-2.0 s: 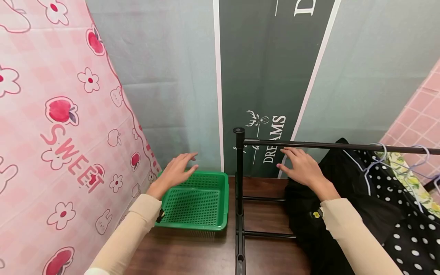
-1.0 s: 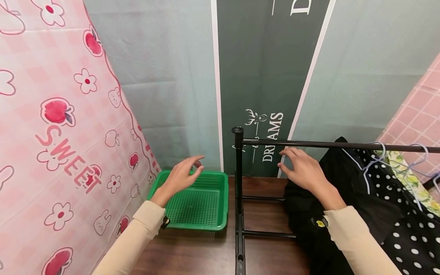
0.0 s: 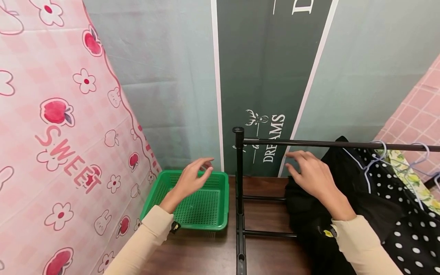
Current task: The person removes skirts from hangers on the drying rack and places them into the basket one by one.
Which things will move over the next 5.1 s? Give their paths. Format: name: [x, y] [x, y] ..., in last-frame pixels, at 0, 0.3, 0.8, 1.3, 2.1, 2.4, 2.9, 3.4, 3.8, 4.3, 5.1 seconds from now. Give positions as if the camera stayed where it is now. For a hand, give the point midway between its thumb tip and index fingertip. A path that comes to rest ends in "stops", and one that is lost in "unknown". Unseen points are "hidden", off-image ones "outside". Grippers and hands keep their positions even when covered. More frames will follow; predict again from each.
left hand: [218, 165] [222, 165] [229, 166] [235, 166] [240, 165] [243, 165] [246, 166] stops
right hand: [293, 162] [298, 161] [309, 161] [317, 162] [336, 162] [347, 163] [362, 167] [374, 174] [377, 172] [376, 170] [377, 175]

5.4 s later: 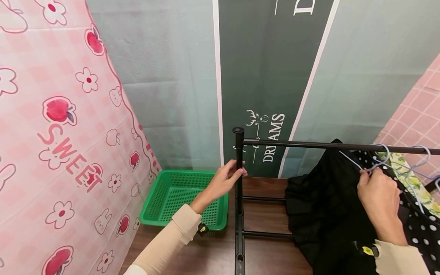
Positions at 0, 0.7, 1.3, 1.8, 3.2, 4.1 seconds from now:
lavender wire hanger: [365, 170] [364, 168] [363, 168] [361, 167] [357, 169] [350, 167]
right hand: [376, 175] [377, 174] [376, 176] [374, 175] [371, 177] [365, 174]

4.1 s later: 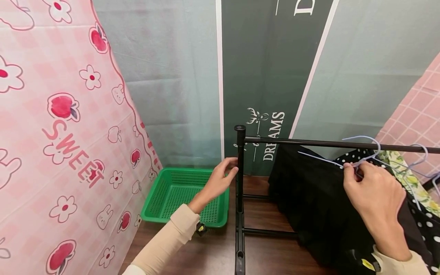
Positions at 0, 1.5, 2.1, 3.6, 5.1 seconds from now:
black pleated skirt: [330, 206] [319, 214] [317, 213] [311, 211] [290, 204]
lavender wire hanger: [349, 166] [345, 173] [342, 172] [337, 168] [316, 162]
left hand: [243, 165] [240, 173] [242, 172] [252, 173] [238, 170]
right hand: [364, 174] [360, 178] [356, 173] [348, 167] [323, 159]

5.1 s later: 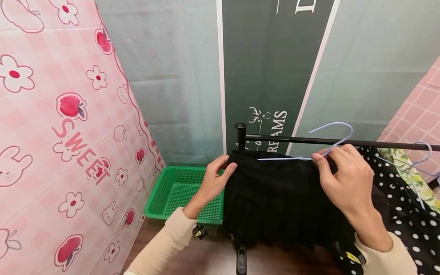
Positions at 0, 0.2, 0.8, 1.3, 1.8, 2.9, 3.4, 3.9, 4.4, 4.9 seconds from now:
black pleated skirt: [291, 200] [288, 199] [275, 191] [268, 189] [262, 188] [251, 187] [244, 185] [238, 184] [232, 185] [227, 183]
lavender wire hanger: [317, 159] [313, 157] [300, 153] [291, 151] [285, 149] [269, 147] [260, 146] [253, 144] [247, 143] [241, 142]
left hand: [240, 168] [239, 164] [228, 156] [221, 153] [215, 151] [201, 148] [195, 146] [189, 144] [184, 143] [177, 142]
right hand: [324, 155] [319, 154] [306, 152] [297, 151] [290, 150] [272, 148] [264, 147] [256, 145] [250, 144] [244, 143]

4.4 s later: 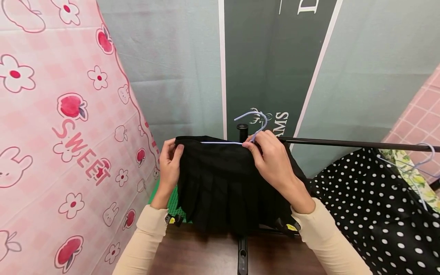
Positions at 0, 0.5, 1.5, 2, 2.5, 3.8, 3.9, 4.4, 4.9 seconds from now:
black pleated skirt: [232, 186] [227, 184] [217, 182] [217, 182] [211, 183] [194, 185] [193, 185] [188, 183] [185, 179]
lavender wire hanger: [247, 144] [241, 143] [230, 140] [229, 140] [223, 142] [203, 145] [201, 144] [197, 141] [195, 137]
left hand: [184, 144] [177, 142] [166, 138] [165, 137] [159, 137] [137, 139] [135, 139] [130, 138] [127, 134]
right hand: [250, 145] [244, 144] [233, 141] [231, 141] [225, 143] [204, 146] [202, 145] [198, 142] [196, 138]

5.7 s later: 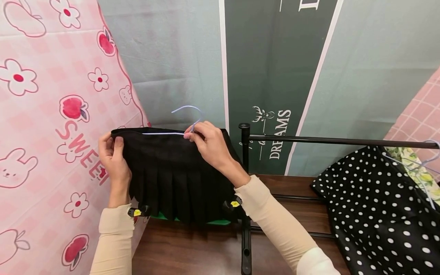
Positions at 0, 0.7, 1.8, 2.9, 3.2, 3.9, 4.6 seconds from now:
black pleated skirt: [180, 175] [179, 169] [180, 175] [184, 186] [187, 188] [194, 192] [197, 195]
lavender wire hanger: [188, 134] [190, 134] [199, 136] [192, 141] [195, 142] [200, 145] [203, 153]
left hand: [118, 133] [123, 134] [124, 144] [157, 150] unknown
right hand: [189, 135] [191, 133] [205, 132] [202, 135] [204, 136] [211, 139] [214, 144]

